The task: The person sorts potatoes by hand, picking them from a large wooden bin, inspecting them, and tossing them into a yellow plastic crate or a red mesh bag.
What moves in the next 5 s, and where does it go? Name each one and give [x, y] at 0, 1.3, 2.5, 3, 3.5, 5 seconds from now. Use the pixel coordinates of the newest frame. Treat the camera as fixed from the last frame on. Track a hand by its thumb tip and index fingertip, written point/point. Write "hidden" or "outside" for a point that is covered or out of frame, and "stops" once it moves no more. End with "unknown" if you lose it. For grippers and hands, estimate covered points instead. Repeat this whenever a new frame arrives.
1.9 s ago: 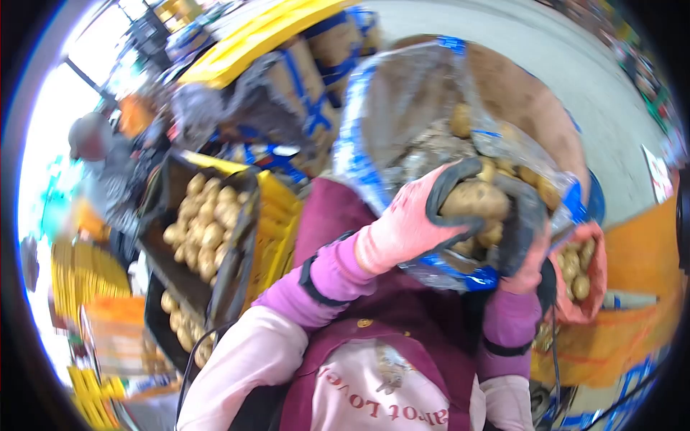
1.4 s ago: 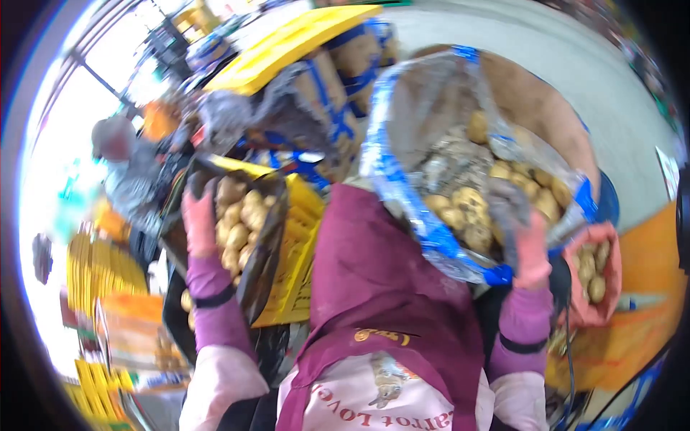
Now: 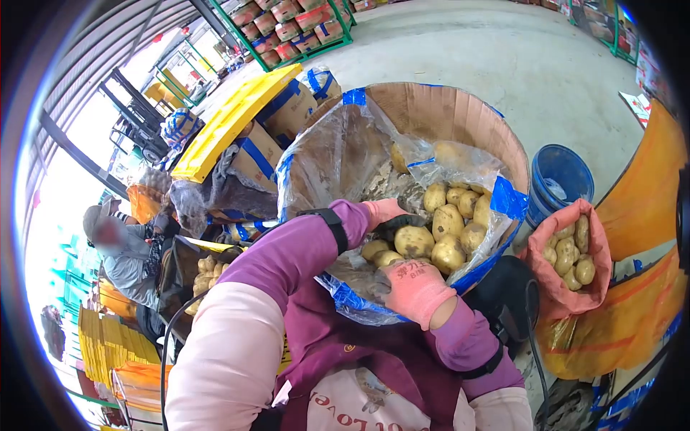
long dirt-spotted potato: [414, 241] [393, 210] [342, 198] [159, 339] hidden hidden
left hand: [419, 227]/[401, 226] [363, 217]/[375, 175] [315, 232]/[304, 189] [155, 349]/[152, 334] [157, 341]/[158, 339] [378, 241]/[372, 177]
right hand: [380, 290]/[384, 275] [423, 222]/[403, 201] [423, 237]/[414, 220] [461, 214]/[458, 194] [474, 206]/[466, 195] [414, 214]/[399, 191]

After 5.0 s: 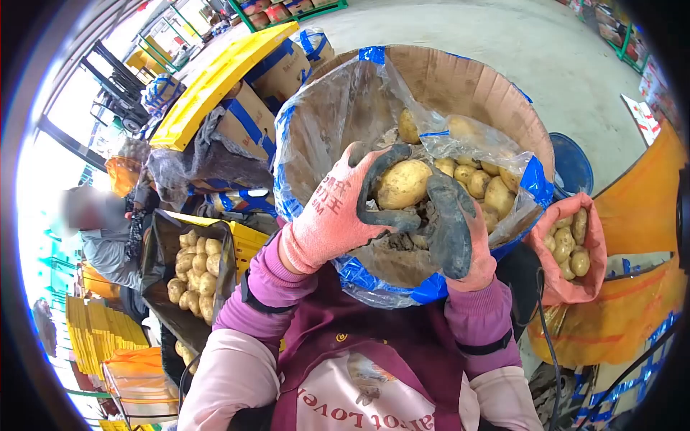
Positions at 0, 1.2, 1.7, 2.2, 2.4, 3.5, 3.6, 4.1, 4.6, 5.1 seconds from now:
oval yellow potato with muddy patch: [403, 184] [409, 184] [410, 198] [381, 180] [392, 201] [407, 217] [398, 215] [406, 213] [390, 200] [397, 199]
left hand: [399, 225]/[398, 150] [367, 192]/[378, 166] [366, 201]/[376, 170] [387, 211]/[373, 155] [376, 222]/[390, 175] [403, 245]/[410, 192] [400, 242]/[405, 187] [397, 243]/[402, 189] [399, 234]/[388, 160] [410, 241]/[398, 164]
right hand: [453, 199]/[431, 169] [437, 188]/[417, 173] [423, 210]/[415, 171] [407, 211]/[417, 167] [404, 212]/[411, 177] [424, 220]/[424, 197] [415, 213]/[401, 200] [428, 208]/[416, 192] [416, 212]/[413, 188] [423, 215]/[421, 191]

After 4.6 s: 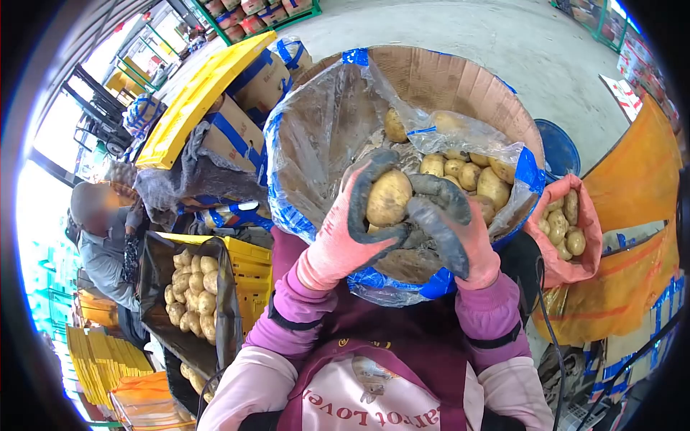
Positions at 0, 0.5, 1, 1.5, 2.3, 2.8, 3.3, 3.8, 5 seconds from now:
oval yellow potato with muddy patch: [389, 198] [396, 197] [331, 180] hidden hidden hidden hidden hidden hidden
oval yellow potato: [369, 221] [369, 221] [369, 221] [369, 221] [377, 221] [391, 218] [181, 298] hidden hidden
plump yellow potato: hidden hidden hidden hidden hidden hidden [439, 211] [454, 197] [393, 207]
left hand: [400, 232]/[384, 159] [413, 238]/[395, 162] [292, 169]/[343, 165] [171, 289]/[163, 282] [379, 233]/[364, 215] [369, 214]/[410, 207] [161, 293]/[160, 285] [439, 221]/[432, 202] [369, 204]/[368, 169]
right hand: [416, 207]/[410, 185] [424, 210]/[418, 187] [436, 198]/[425, 184] [423, 196]/[429, 170] [463, 188]/[454, 167] [467, 203]/[462, 176] [396, 267]/[398, 244] [380, 281]/[382, 277] [421, 227]/[412, 196]

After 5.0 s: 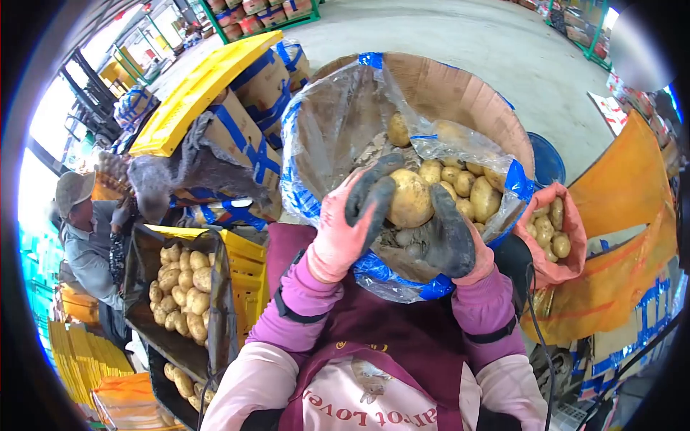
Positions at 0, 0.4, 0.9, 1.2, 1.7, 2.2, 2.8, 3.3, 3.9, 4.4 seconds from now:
plump yellow potato: [409, 198] [419, 183] [425, 186] [410, 183] [376, 200] [156, 267] hidden hidden hidden hidden
round yellow potato: hidden hidden hidden hidden hidden hidden [463, 216] [463, 216] [446, 177] [398, 201]
left hand: [388, 194]/[387, 163] [405, 209]/[393, 161] [420, 224]/[397, 161] [419, 224]/[386, 150] [394, 241]/[362, 163] [169, 257]/[161, 253] [454, 225]/[460, 192] [433, 195]/[436, 177] [435, 202]/[445, 147] [381, 219]/[391, 173]
right hand: [427, 221]/[422, 191] [442, 198]/[415, 182] [436, 201]/[440, 169] [441, 198]/[437, 178] [439, 211]/[435, 189] [447, 208]/[436, 192] [395, 270]/[389, 262] [390, 267]/[386, 254] [403, 241]/[405, 220] [410, 218]/[412, 194]

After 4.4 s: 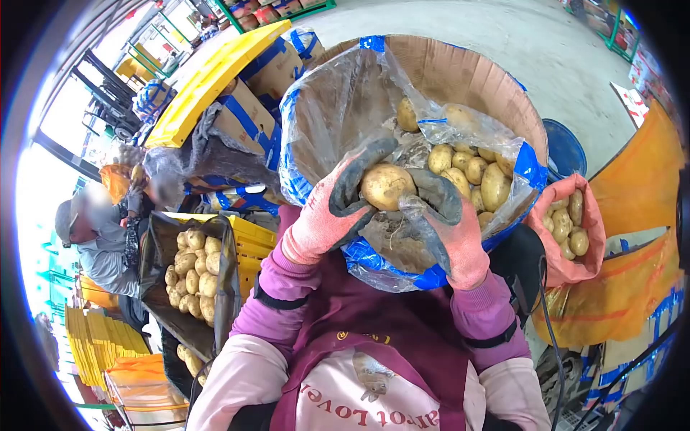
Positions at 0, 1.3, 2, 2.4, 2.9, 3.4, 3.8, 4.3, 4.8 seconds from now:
round yellow potato: [388, 186] [163, 247] hidden hidden hidden hidden hidden hidden hidden
oblong yellow potato: [456, 182] [456, 182] [457, 196] [458, 199] [394, 160] [390, 179] [397, 194] [156, 250] hidden
left hand: [374, 206]/[384, 157] [171, 241]/[160, 230] [459, 187]/[449, 167] [460, 206]/[457, 187] [383, 195]/[383, 128] [382, 218]/[366, 145] [391, 229]/[365, 155] [175, 246]/[166, 227] [271, 135]/[277, 107]
right hand: [403, 205]/[408, 180] [381, 248]/[390, 216] [388, 258]/[390, 247] [391, 260]/[388, 244] [408, 220]/[401, 204] [410, 219]/[426, 157] [405, 216]/[416, 168] [424, 202]/[423, 174] [389, 254]/[382, 227]

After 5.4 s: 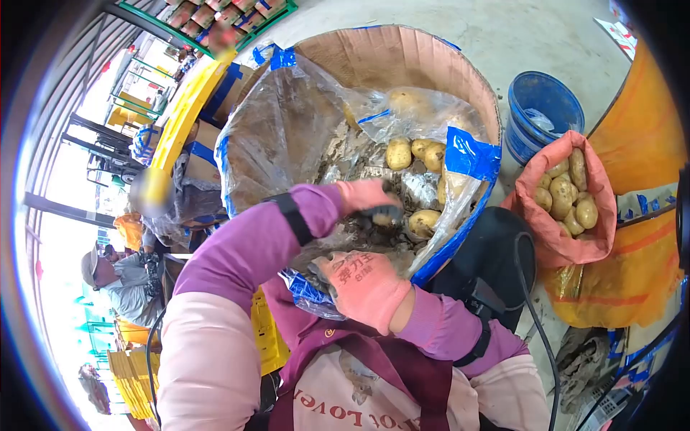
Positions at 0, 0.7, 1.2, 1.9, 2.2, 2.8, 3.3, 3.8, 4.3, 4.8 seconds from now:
muddy brown potato: [385, 214] [300, 220] [305, 224] [310, 211] [301, 220] [305, 220] [306, 222] [306, 229] [303, 232] [290, 218]
left hand: [400, 207]/[392, 203] [305, 237]/[294, 192] [315, 252]/[297, 198] [308, 238]/[297, 193] [306, 240]/[305, 198] [296, 233]/[308, 203] [304, 239]/[295, 200] [301, 236]/[295, 202] [297, 233]/[295, 202] [298, 237]/[291, 188]
right hand: [336, 286]/[322, 265] [335, 222]/[320, 204] [349, 216]/[338, 206] [332, 242]/[343, 182] [319, 248]/[327, 186] [327, 243]/[336, 190] [322, 241]/[331, 201] [326, 250]/[330, 196] [331, 253]/[326, 196] [328, 243]/[326, 180]

